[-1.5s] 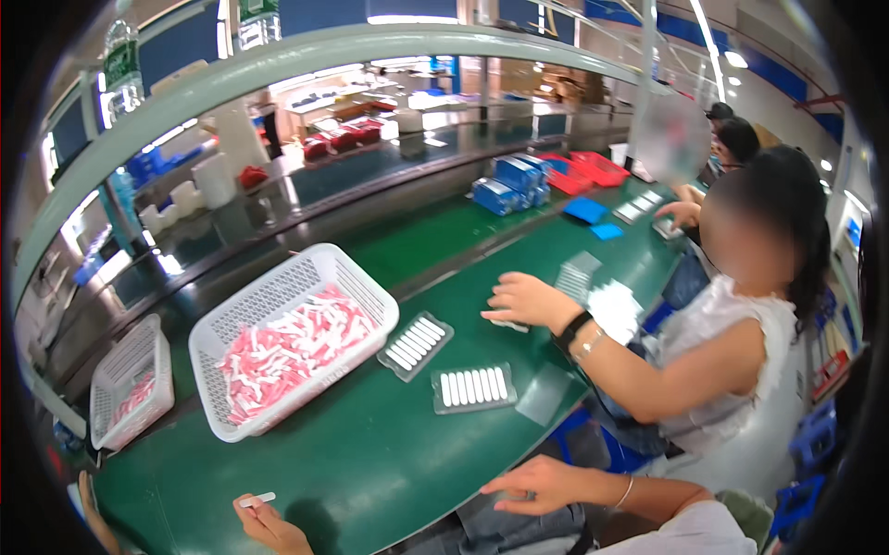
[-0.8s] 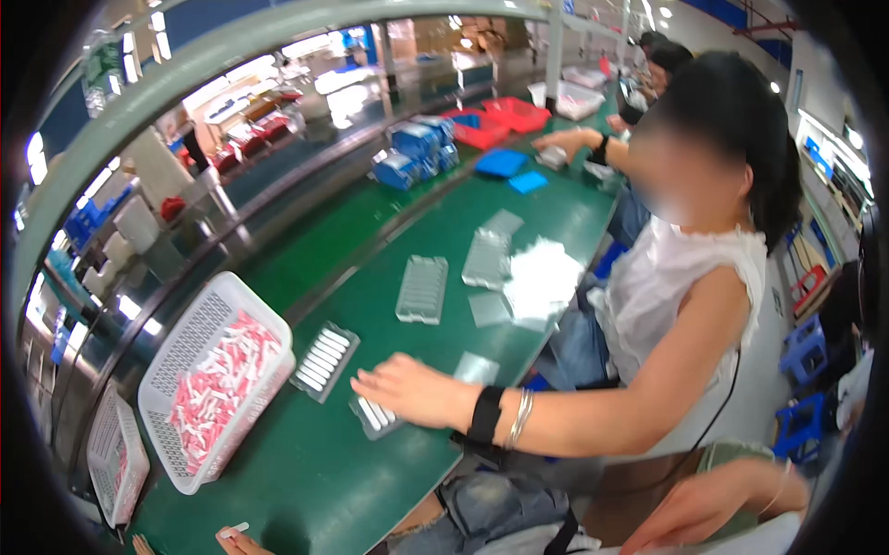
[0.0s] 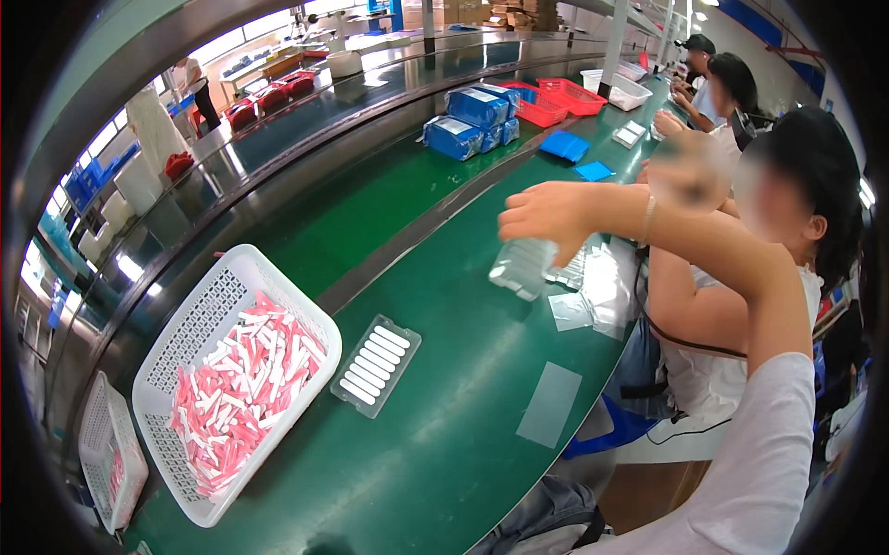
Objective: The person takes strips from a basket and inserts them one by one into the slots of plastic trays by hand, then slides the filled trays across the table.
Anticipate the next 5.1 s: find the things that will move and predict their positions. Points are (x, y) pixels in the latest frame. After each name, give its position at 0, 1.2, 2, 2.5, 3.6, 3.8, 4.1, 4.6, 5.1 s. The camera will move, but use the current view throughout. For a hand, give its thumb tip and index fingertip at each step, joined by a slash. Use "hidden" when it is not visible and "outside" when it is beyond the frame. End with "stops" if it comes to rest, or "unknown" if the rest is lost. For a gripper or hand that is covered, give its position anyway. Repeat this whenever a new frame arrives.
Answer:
clear slotted plastic tray: (521, 269) (437, 524) stops
clear slotted plastic tray: (521, 265) (375, 449) (401, 485) stops
bunch of pink and white strips: hidden outside outside (465, 554) outside outside outside (476, 553) outside
pink and white strip: hidden hidden (478, 531) (468, 531) (463, 525) (468, 509) stops
left hand: outside outside outside (466, 552)/outside outside outside outside outside (426, 548)/(425, 539)
right hand: (555, 259)/(513, 240) (405, 466)/(362, 417) (475, 519)/(424, 467) (478, 515)/(438, 474) (482, 517)/(481, 514) (472, 498)/(467, 499) (481, 497)/(468, 483) (494, 509)/(483, 507) (476, 502)/(471, 496)

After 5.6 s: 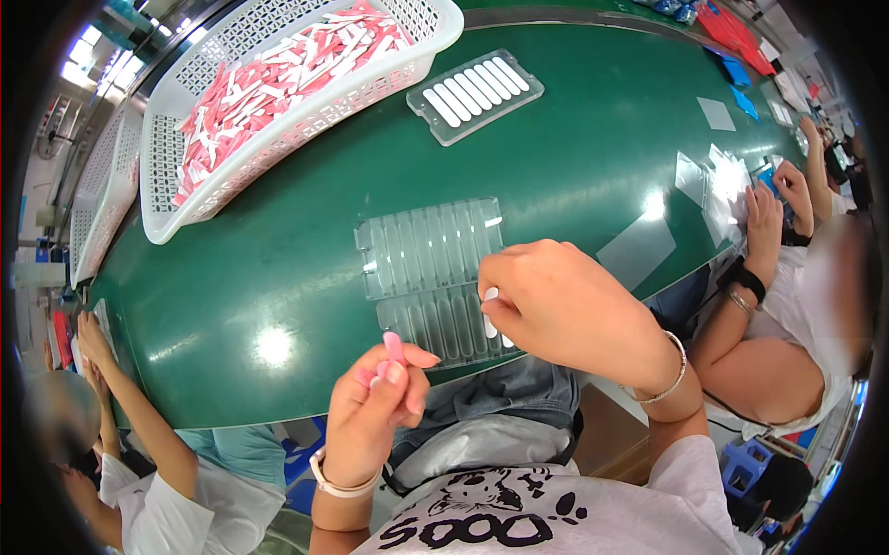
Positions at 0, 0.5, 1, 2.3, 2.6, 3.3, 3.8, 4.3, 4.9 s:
bunch of pink and white strips: (386, 361) (402, 403) (430, 390) hidden hidden (425, 350) (412, 362) (381, 322) (373, 327)
pink and white strip: hidden (453, 369) (520, 357) (482, 230) (482, 238) stops
pink and white strip: hidden hidden hidden hidden hidden (471, 349) (470, 325) (484, 245) (471, 244)
left hand: (393, 361)/(424, 356) (436, 379)/(429, 367) (476, 372)/(482, 382) (469, 336)/(483, 259) (466, 332)/(482, 258) (447, 341)/(488, 345) (444, 343)/(457, 351) (399, 316)/(419, 285) (370, 303)/(391, 302)
right hand: (503, 297)/(513, 297) (487, 356)/(488, 316) (537, 366)/(527, 334) (491, 218)/(501, 207) (485, 227)/(496, 200) (478, 338)/(463, 324) (482, 297)/(467, 290) (510, 259)/(511, 245) (496, 298)/(478, 270)

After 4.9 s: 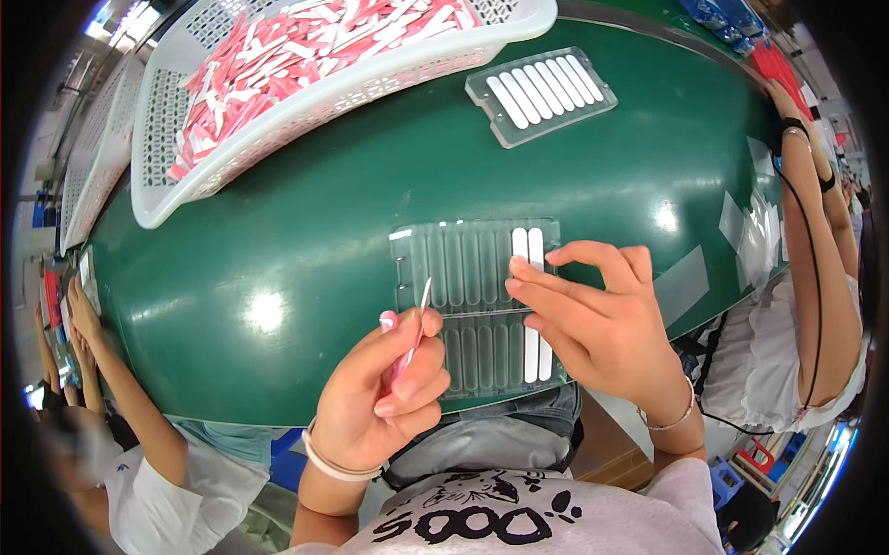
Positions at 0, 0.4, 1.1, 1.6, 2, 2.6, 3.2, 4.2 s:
bunch of pink and white strips: (404, 347) (436, 402) (453, 401) (425, 402) (423, 396) (414, 383) (429, 389) (413, 387)
pink and white strip: hidden (455, 387) (498, 346) (524, 358) (504, 367) stops
pink and white strip: hidden hidden hidden hidden (462, 369) (530, 280) (501, 266) (505, 265)
left hand: (402, 318)/(428, 320) (443, 371)/(418, 428) (444, 357)/(495, 364) (425, 379)/(460, 349) (444, 385)/(425, 333) (438, 368)/(438, 319) (440, 388)/(470, 342) (428, 382)/(446, 365)
right hand: (539, 323)/(528, 293) (528, 355)/(516, 320) (533, 329)/(519, 319) (532, 347)/(531, 338) (514, 363)/(505, 329) (538, 312)/(538, 301) (530, 309)/(509, 267) (533, 365)/(546, 356)

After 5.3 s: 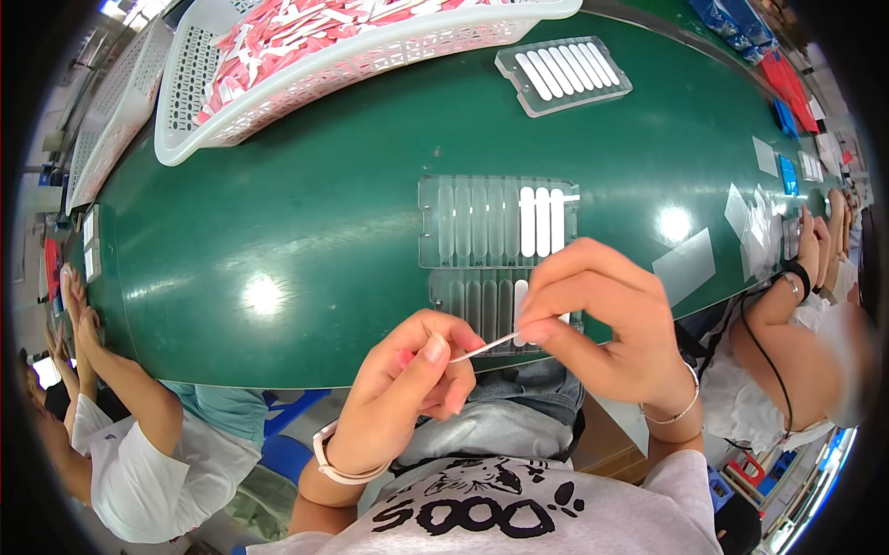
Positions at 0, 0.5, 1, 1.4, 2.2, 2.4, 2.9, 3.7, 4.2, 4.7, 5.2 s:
bunch of pink and white strips: (414, 359) (414, 335) (414, 342) (425, 363) (414, 356) (415, 360) (412, 342) (415, 367) (412, 333) (405, 321) (471, 363)
pink and white strip: (486, 347) (582, 234) (513, 221) stops
pink and white strip: hidden hidden hidden (473, 356) (508, 370) (503, 381) (510, 313) stops
pink and white strip: hidden hidden hidden hidden hidden hidden (422, 333) (496, 387) (555, 306) (490, 219) (492, 221)
pink and white strip: hidden hidden hidden hidden hidden hidden hidden hidden hidden (419, 315) (491, 350)
pink and white strip: hidden hidden hidden hidden hidden hidden hidden hidden hidden (391, 321) (461, 367)
left hand: (441, 337)/(477, 343) (451, 343)/(468, 307) (432, 335)/(457, 312) (460, 355)/(485, 331) (473, 363)/(490, 330) (472, 357)/(483, 363) (431, 344)/(440, 262) (453, 371)/(480, 343) (450, 342)/(457, 290) (420, 335)/(404, 230) (488, 364)/(518, 367)
right hand: (529, 332)/(531, 320) (588, 265)/(594, 250) (527, 270)/(523, 225) (512, 375)/(504, 370) (520, 393)/(536, 388) (506, 409)/(511, 396) (500, 369)/(512, 343) (495, 419)/(498, 414) (541, 325)/(547, 298) (505, 291)/(505, 239) (516, 343)/(494, 323)

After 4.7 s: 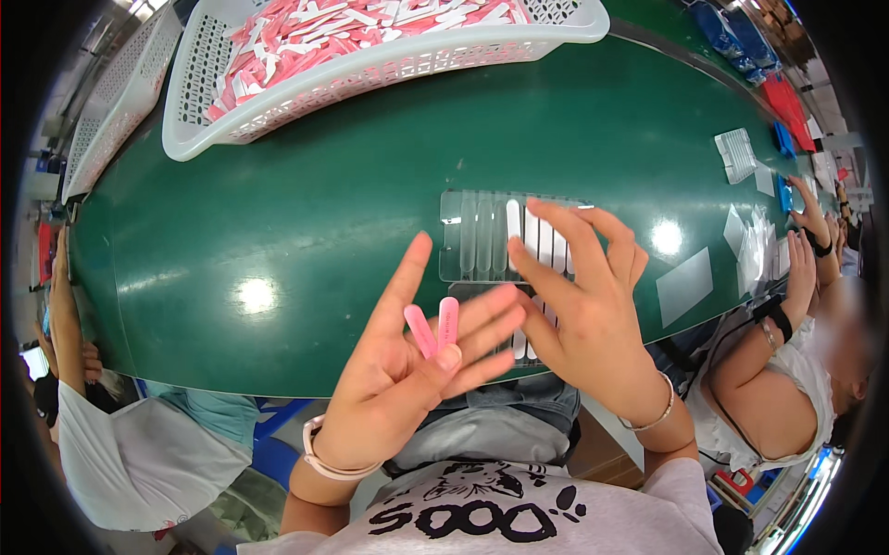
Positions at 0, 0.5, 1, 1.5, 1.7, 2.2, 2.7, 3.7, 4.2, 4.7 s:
bunch of pink and white strips: (435, 330) (494, 372) hidden hidden hidden hidden hidden hidden hidden hidden
pink and white strip: (447, 325) (515, 360) (542, 350) (540, 368) (541, 326) (507, 320) stops
pink and white strip: (421, 330) (484, 376) (478, 369) (466, 378) (439, 352) (428, 359) (433, 356) (565, 207) (506, 250) (503, 253)
left hand: (453, 345)/(433, 240) (512, 373)/(537, 376) (504, 359)/(534, 359) (507, 377)/(512, 398) (459, 348)/(490, 345) (416, 363)/(451, 302) (425, 364)/(443, 294) (508, 351)/(520, 262) (328, 216)/(320, 139) (447, 30)/outside
right hand: (523, 303)/(526, 253) (541, 354)/(523, 335) (572, 345)/(564, 324) (565, 360)/(561, 343) (563, 317)/(555, 305) (524, 305)/(526, 296) (519, 307)/(508, 270) (594, 201)/(597, 172) (506, 240)/(514, 209) (506, 243)/(514, 208)

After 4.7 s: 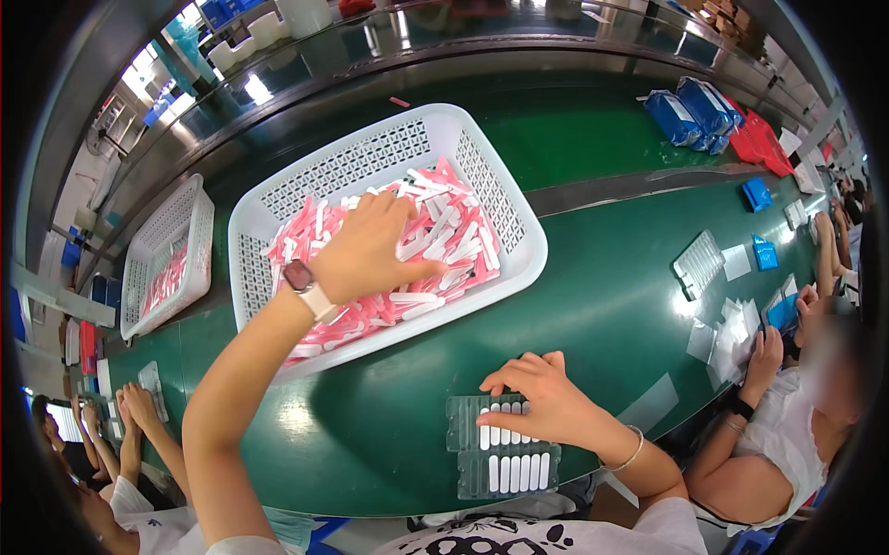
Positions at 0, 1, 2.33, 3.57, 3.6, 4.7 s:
bunch of pink and white strips: hidden (348, 137) (420, 435) (425, 448) stops
pink and white strip: hidden hidden (468, 485) hidden hidden (467, 423)
left hand: (427, 264)/(408, 222) (352, 161)/(342, 159) (415, 432)/(440, 432) (427, 448)/(446, 450) stops
right hand: (487, 421)/(492, 395) (592, 398)/(601, 390) (490, 499)/(476, 507) (467, 431)/(456, 419) (470, 425)/(462, 414) (497, 417)/(496, 392)

